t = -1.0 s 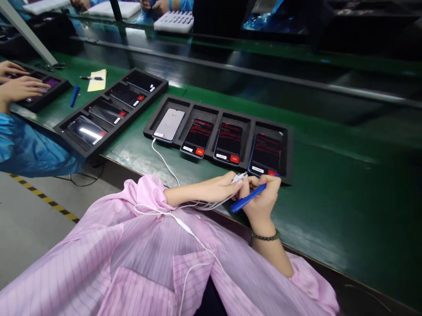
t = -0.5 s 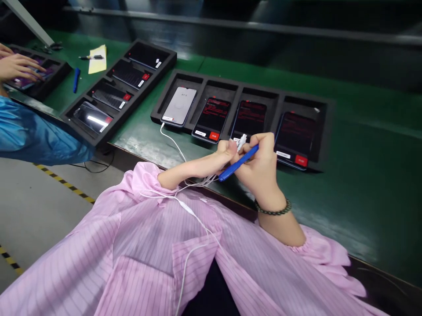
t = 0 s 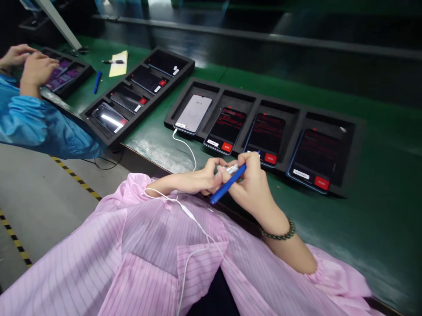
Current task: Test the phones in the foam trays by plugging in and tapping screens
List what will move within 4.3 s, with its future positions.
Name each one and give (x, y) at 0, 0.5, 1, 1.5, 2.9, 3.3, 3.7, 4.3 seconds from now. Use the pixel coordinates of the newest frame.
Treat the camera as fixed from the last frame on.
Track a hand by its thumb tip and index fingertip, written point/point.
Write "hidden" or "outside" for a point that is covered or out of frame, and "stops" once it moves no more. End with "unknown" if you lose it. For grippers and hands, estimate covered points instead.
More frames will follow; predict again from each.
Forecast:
blue stylus pen: (229, 183) (196, 177) (172, 184) (179, 184) (215, 151) (252, 157) (237, 165) (237, 165)
bunch of white USB cables: (228, 170) (176, 178) (169, 170) (164, 175) (171, 116) (181, 138) (191, 137) (187, 141)
left hand: (227, 175)/(229, 171) (179, 178)/(179, 186) (172, 182)/(168, 190) (171, 179)/(173, 181) (166, 117)/(171, 111) (172, 132)/(180, 122) (185, 134)/(201, 130) (186, 132)/(200, 125)
right hand: (218, 169)/(238, 168) (176, 183)/(192, 166) (170, 173)/(170, 174) (175, 175)/(176, 174) (190, 134)/(188, 146) (225, 137)/(221, 146) (210, 145)/(211, 145) (207, 147)/(208, 150)

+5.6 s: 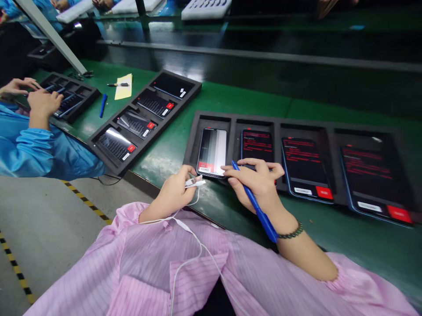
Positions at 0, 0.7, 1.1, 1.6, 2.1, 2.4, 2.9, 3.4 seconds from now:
blue stylus pen: (254, 202) (233, 184) (292, 139) (272, 130) (266, 135) (272, 138) (270, 140) (282, 152)
bunch of white USB cables: (194, 183) (193, 178) (234, 190) (236, 186) (229, 178) (223, 173) (233, 179) (223, 175)
white earphone cable: (183, 226) (186, 229) (210, 239) (206, 239) (209, 241) (209, 234) (213, 238) (215, 241)
blue-edged smartphone: (257, 153) (257, 153) (257, 153) (254, 152) (249, 155) (249, 155) (252, 156) (263, 164)
left hand: (196, 182)/(195, 179) (202, 181)/(198, 190) (244, 193)/(242, 204) (240, 187)/(239, 196) (237, 180)/(239, 192) (228, 175)/(232, 185) (221, 183)/(228, 186) (226, 178)/(230, 185)
right hand: (228, 175)/(222, 176) (219, 164)/(223, 165) (269, 119)/(271, 128) (255, 119)/(259, 125) (258, 124)/(257, 126) (261, 127)/(263, 129) (263, 129)/(267, 131) (270, 138)/(268, 143)

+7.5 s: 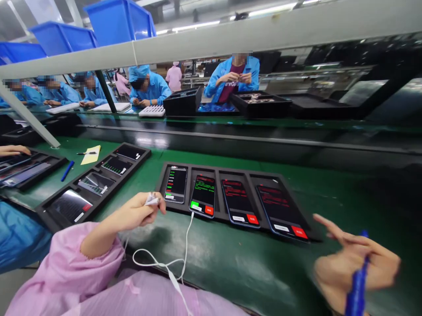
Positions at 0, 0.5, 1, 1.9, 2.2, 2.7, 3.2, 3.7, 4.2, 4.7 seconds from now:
blue stylus pen: (359, 281) (226, 238) (249, 242) (225, 227) (239, 234) (225, 232) (244, 231) (252, 234) (251, 235) (249, 231)
bunch of white USB cables: (152, 200) (187, 234) (186, 232) (190, 226) stops
left hand: (163, 201)/(165, 211) (198, 233)/(181, 234) (196, 227)/(181, 234) (200, 232)/(185, 230) (198, 223)/(183, 229) (197, 223)/(188, 225) stops
right hand: (356, 239)/(337, 235) (203, 207)/(196, 207) (225, 208)/(217, 207) (210, 207)/(210, 199) (224, 210)/(213, 208) (209, 208)/(210, 201) (222, 206)/(212, 209) (214, 215)/(216, 220) (212, 215)/(216, 223) (217, 213)/(220, 217)

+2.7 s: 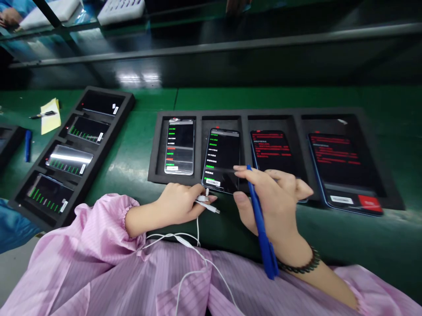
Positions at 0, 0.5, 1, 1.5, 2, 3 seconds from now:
blue stylus pen: (260, 223) (314, 247) (313, 231) (308, 230) (311, 230) outside
bunch of white USB cables: (206, 203) (206, 200) (205, 202) (205, 203) (205, 203) (199, 192)
left hand: (212, 198)/(199, 197) (204, 194)/(195, 195) (208, 198)/(197, 196) (207, 198)/(197, 197) (208, 198)/(197, 197) (200, 190)/(191, 195)
right hand: (232, 185)/(233, 173) (263, 192)/(240, 192) (239, 192)/(243, 201) (235, 191)/(241, 203) (245, 191)/(250, 199) outside/(382, 149)

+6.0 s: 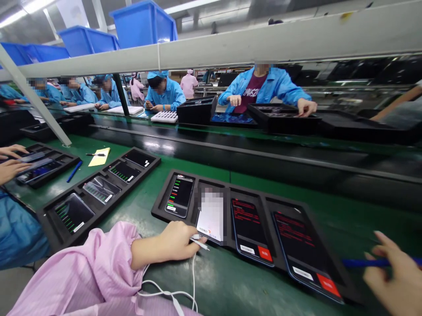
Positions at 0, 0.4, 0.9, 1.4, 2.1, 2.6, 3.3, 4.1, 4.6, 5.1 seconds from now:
blue stylus pen: (382, 262) (315, 255) (233, 245) (226, 241) (212, 243) (216, 246) (225, 235) (231, 249) stops

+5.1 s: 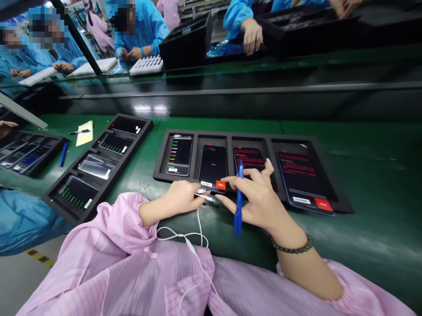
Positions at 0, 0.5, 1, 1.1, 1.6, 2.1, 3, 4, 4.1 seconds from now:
blue stylus pen: (239, 198) (231, 192) (288, 149) (277, 148) (264, 149) (264, 155) (270, 161) (305, 310) (319, 315)
bunch of white USB cables: (204, 194) (204, 190) (237, 204) (242, 205) (238, 201) (237, 198) (239, 196) (223, 196) (222, 196)
white earphone cable: (191, 246) (197, 255) (227, 280) (233, 278) (237, 275) (243, 277) (253, 278) (279, 303) (290, 300)
blue-edged smartphone: (252, 167) (252, 167) (252, 167) (252, 167) (246, 170) (246, 174) (248, 175) (258, 180) (258, 180)
left hand: (205, 193)/(197, 196) (201, 191)/(196, 201) (235, 210)/(240, 218) (240, 211)/(243, 217) (234, 204)/(237, 213) (240, 201)/(244, 211) (242, 197)/(246, 211) (236, 198)/(239, 214) (234, 198)/(238, 214)
right hand: (218, 195)/(223, 189) (216, 185)/(222, 188) (262, 144)/(272, 143) (257, 146)/(268, 145) (246, 153)/(255, 148) (249, 157)/(258, 154) (252, 161)/(265, 157) (276, 287)/(262, 300) (289, 294)/(276, 310)

